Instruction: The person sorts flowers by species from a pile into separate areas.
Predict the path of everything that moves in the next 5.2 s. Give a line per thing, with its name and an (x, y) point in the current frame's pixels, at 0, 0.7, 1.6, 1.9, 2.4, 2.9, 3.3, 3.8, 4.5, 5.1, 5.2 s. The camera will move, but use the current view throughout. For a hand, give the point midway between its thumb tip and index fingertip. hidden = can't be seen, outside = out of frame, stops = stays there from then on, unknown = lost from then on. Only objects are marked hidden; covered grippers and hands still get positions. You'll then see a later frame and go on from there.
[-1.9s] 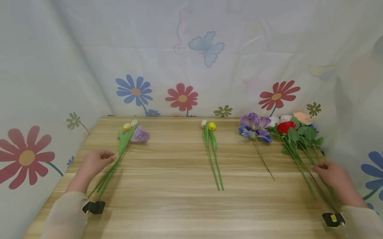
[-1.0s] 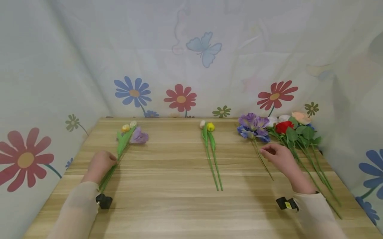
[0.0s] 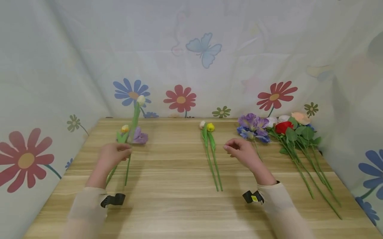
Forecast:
white tulip: (132, 131) (173, 119) (187, 118) (195, 122) (218, 135) (228, 147) (227, 152) (224, 154) (222, 155) stops
yellow-orange tulip: (121, 140) (121, 140) (121, 140) (121, 140) (121, 140) (121, 140) (121, 140) (121, 140) (117, 153) stops
left hand: (129, 148) (171, 140) (186, 141) (178, 143) (150, 145) (135, 151) (124, 153) (112, 158) stops
right hand: (220, 146) (189, 148) (186, 147) (195, 149) (219, 157) (228, 164) (227, 166) (224, 168) (222, 170) stops

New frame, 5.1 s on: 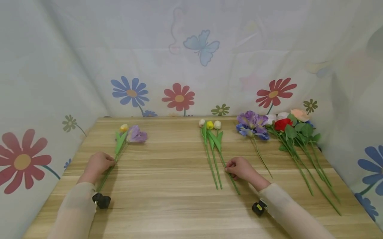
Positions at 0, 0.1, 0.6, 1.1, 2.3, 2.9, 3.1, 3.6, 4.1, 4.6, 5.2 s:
yellow-orange tulip: (116, 156) (116, 156) (111, 153) (117, 145) (170, 132) (184, 135) (186, 136) (192, 139) (210, 143) (216, 145) (218, 147)
left hand: (113, 161) (112, 160) (108, 157) (117, 151) (168, 143) (182, 145) (184, 145) (183, 146) (150, 149) (119, 153) (115, 161)
right hand: (221, 168) (221, 168) (217, 168) (220, 158) (189, 153) (183, 155) (184, 155) (192, 154) (211, 157) (218, 157) (217, 158)

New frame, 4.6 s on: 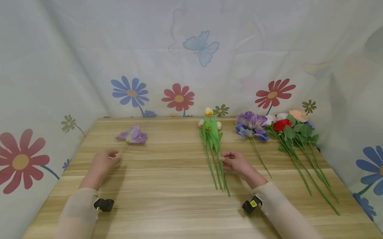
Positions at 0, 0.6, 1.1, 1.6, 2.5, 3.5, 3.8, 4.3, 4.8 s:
light purple iris: (124, 147) (124, 147) (125, 147) (126, 146) (133, 136) (176, 125) (184, 124) (191, 120) (232, 113)
left hand: (118, 154) (114, 161) (114, 163) (115, 162) (126, 156) (172, 146) (181, 143) (187, 140) (163, 147)
right hand: (217, 157) (216, 158) (217, 158) (218, 158) (215, 153) (184, 158) (181, 161) (189, 157) (225, 146)

